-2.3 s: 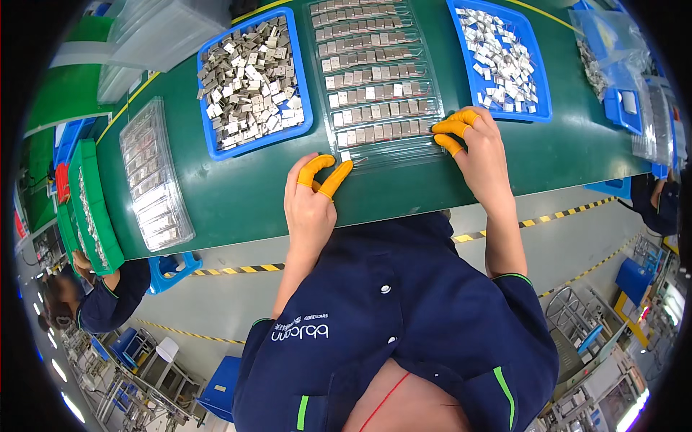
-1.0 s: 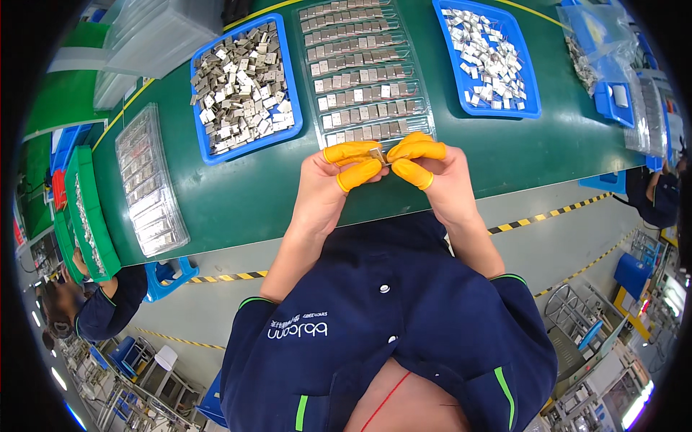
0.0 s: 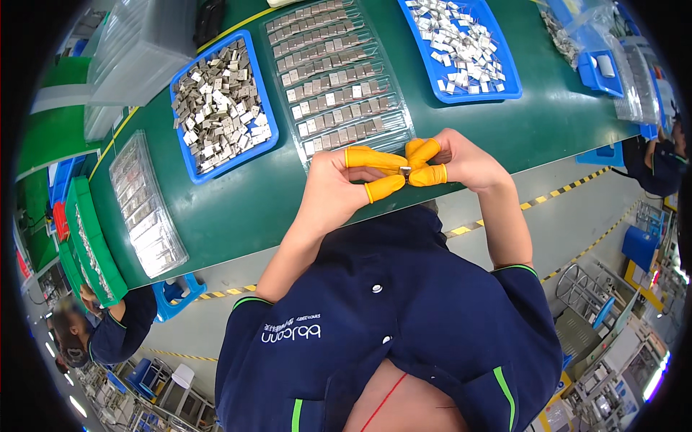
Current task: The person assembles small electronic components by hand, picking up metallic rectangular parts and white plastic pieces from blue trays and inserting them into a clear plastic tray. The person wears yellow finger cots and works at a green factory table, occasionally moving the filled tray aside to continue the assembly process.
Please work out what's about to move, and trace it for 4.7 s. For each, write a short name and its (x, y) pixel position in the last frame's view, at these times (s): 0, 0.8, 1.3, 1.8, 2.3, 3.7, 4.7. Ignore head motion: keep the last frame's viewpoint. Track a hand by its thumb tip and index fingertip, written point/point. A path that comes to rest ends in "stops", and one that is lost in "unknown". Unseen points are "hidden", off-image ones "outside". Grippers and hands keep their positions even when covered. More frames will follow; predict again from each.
clear plastic tray with rows of components: (335, 84) (335, 84) (335, 79) (334, 78) (336, 80) (334, 65) (334, 65)
assembled metal component with wire leads: (404, 171) (398, 126) (391, 124) hidden hidden hidden hidden
left hand: (395, 183)/(396, 160) (371, 138)/(365, 115) (359, 152)/(365, 130) (364, 157)/(366, 133) (386, 158)/(382, 130) (318, 164)/(305, 147) (235, 122)/(227, 115)
right hand: (414, 180)/(405, 173) (419, 136)/(413, 126) (420, 130)/(410, 119) (418, 129)/(407, 121) (412, 124)/(408, 115) (447, 66)/(449, 50) (493, 54)/(496, 46)

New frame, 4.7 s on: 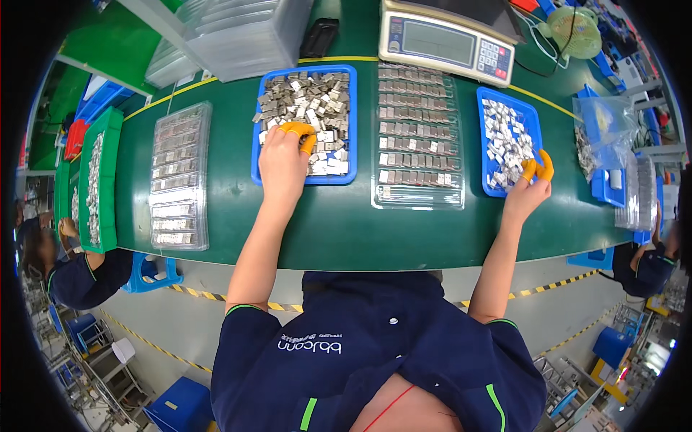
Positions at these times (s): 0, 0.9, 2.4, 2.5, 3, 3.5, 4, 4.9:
rectangular metal shell: hidden hidden (397, 177) (393, 173) (394, 171) (408, 217) (394, 192) (390, 193)
small white plastic insert: hidden hidden (412, 165) (403, 170) (403, 173) (412, 218) hidden hidden
left hand: (309, 144)/(305, 134) (342, 146)/(338, 135) (386, 176)/(385, 161) (386, 176)/(385, 161) (388, 179)/(388, 163) (400, 217)/(406, 203) (364, 210)/(362, 190) (357, 207)/(359, 191)
right hand: (531, 163)/(535, 157) (528, 156)/(530, 149) (414, 175)/(419, 160) (409, 178)/(412, 164) (410, 181)/(411, 165) (412, 221)/(409, 208) (409, 204)/(411, 192) (627, 278)/(642, 132)

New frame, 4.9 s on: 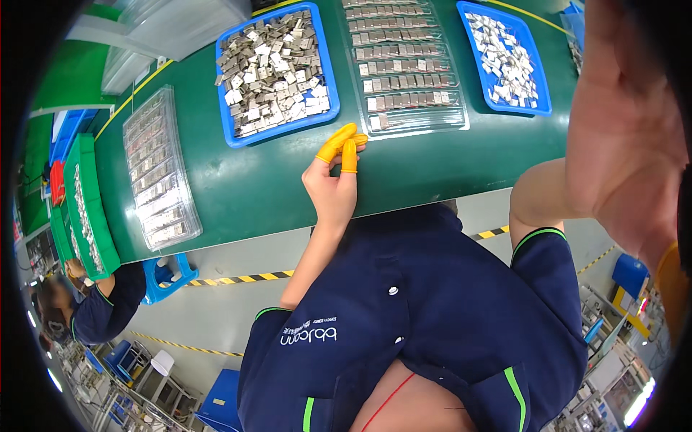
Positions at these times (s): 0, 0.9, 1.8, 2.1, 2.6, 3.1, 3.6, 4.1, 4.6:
rectangular metal shell: hidden hidden (302, 100) (333, 96) (338, 112) (408, 123) (389, 109) (392, 113) (395, 120)
small white plastic insert: hidden hidden hidden hidden hidden (408, 96) (407, 102) (407, 116) (406, 123)
left hand: (351, 145)/(350, 127) (253, 112)/(247, 97) (296, 104)/(289, 97) (323, 104)/(320, 96) (333, 116)/(328, 104) (404, 134)/(400, 113) (376, 116)/(373, 103) (384, 121)/(377, 109) (390, 129)/(380, 114)

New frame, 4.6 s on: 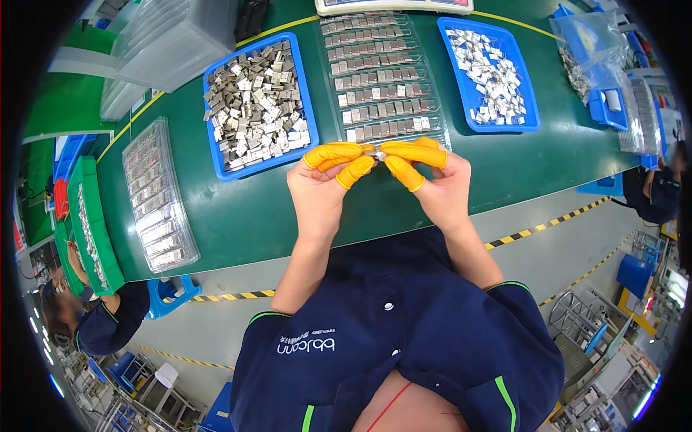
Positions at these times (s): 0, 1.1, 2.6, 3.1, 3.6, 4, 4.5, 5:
rectangular metal shell: (370, 153) (368, 168) (372, 150) stops
rectangular metal shell: hidden hidden hidden hidden (290, 122) (318, 122) (336, 122) (363, 117)
left hand: (365, 162)/(355, 148) (357, 173)/(353, 163) (316, 180)/(310, 168) (278, 148)/(265, 135) (284, 135)/(275, 127) (315, 133)/(312, 123) (329, 129)/(326, 119) (355, 125)/(352, 112)
right hand: (390, 169)/(388, 147) (381, 183)/(379, 161) (392, 160)/(385, 149) (483, 112)/(493, 105) (486, 116)/(492, 112) (484, 112)/(490, 107) (477, 74)/(491, 58) (490, 83)/(493, 77)

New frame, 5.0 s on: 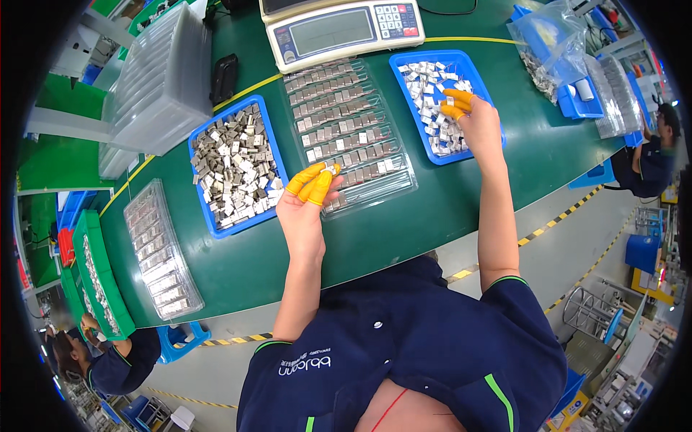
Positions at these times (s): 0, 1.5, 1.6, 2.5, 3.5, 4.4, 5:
rectangular metal shell: (330, 170) (368, 222) (367, 223) (377, 240) (353, 206) (351, 195) (351, 195)
small white plastic insert: (450, 102) (374, 226) (374, 226) (378, 241) hidden hidden hidden
left hand: (323, 178)/(320, 165) (358, 237)/(353, 219) (360, 239)/(354, 221) (366, 246)/(367, 231) (339, 218)/(345, 221) (241, 218)/(231, 211) (250, 206)/(239, 209)
right hand: (452, 109)/(454, 102) (386, 224)/(381, 211) (387, 226)/(382, 213) (380, 245)/(373, 232) (363, 209)/(352, 195) (373, 198)/(369, 189) (454, 135)/(460, 118)

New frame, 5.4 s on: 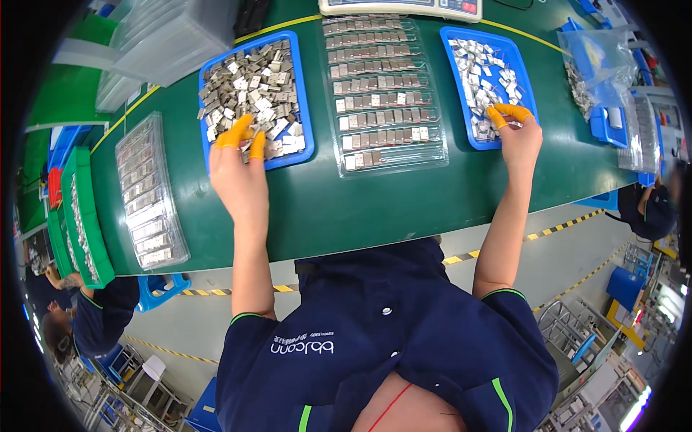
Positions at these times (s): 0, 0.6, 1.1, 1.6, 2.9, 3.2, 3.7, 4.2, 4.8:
rectangular metal shell: hidden (345, 144) (367, 151) (376, 153) (393, 187) (399, 206) (386, 155) stops
small white plastic insert: hidden (470, 112) (393, 144) (389, 146) (402, 189) (404, 206) hidden hidden hidden
left hand: (259, 139)/(248, 123) (344, 155)/(341, 136) (359, 163)/(359, 144) (369, 167)/(364, 151) (382, 198)/(380, 180) (387, 211)/(390, 195) (295, 166)/(289, 150) (275, 137)/(257, 129) (282, 126)/(281, 117)
right hand: (493, 113)/(502, 108) (476, 117)/(481, 105) (399, 149)/(404, 136) (400, 151)/(400, 136) (407, 194)/(404, 172) (403, 214)/(398, 199) (401, 165)/(400, 157) (485, 118)/(497, 104) (502, 115)/(509, 104)

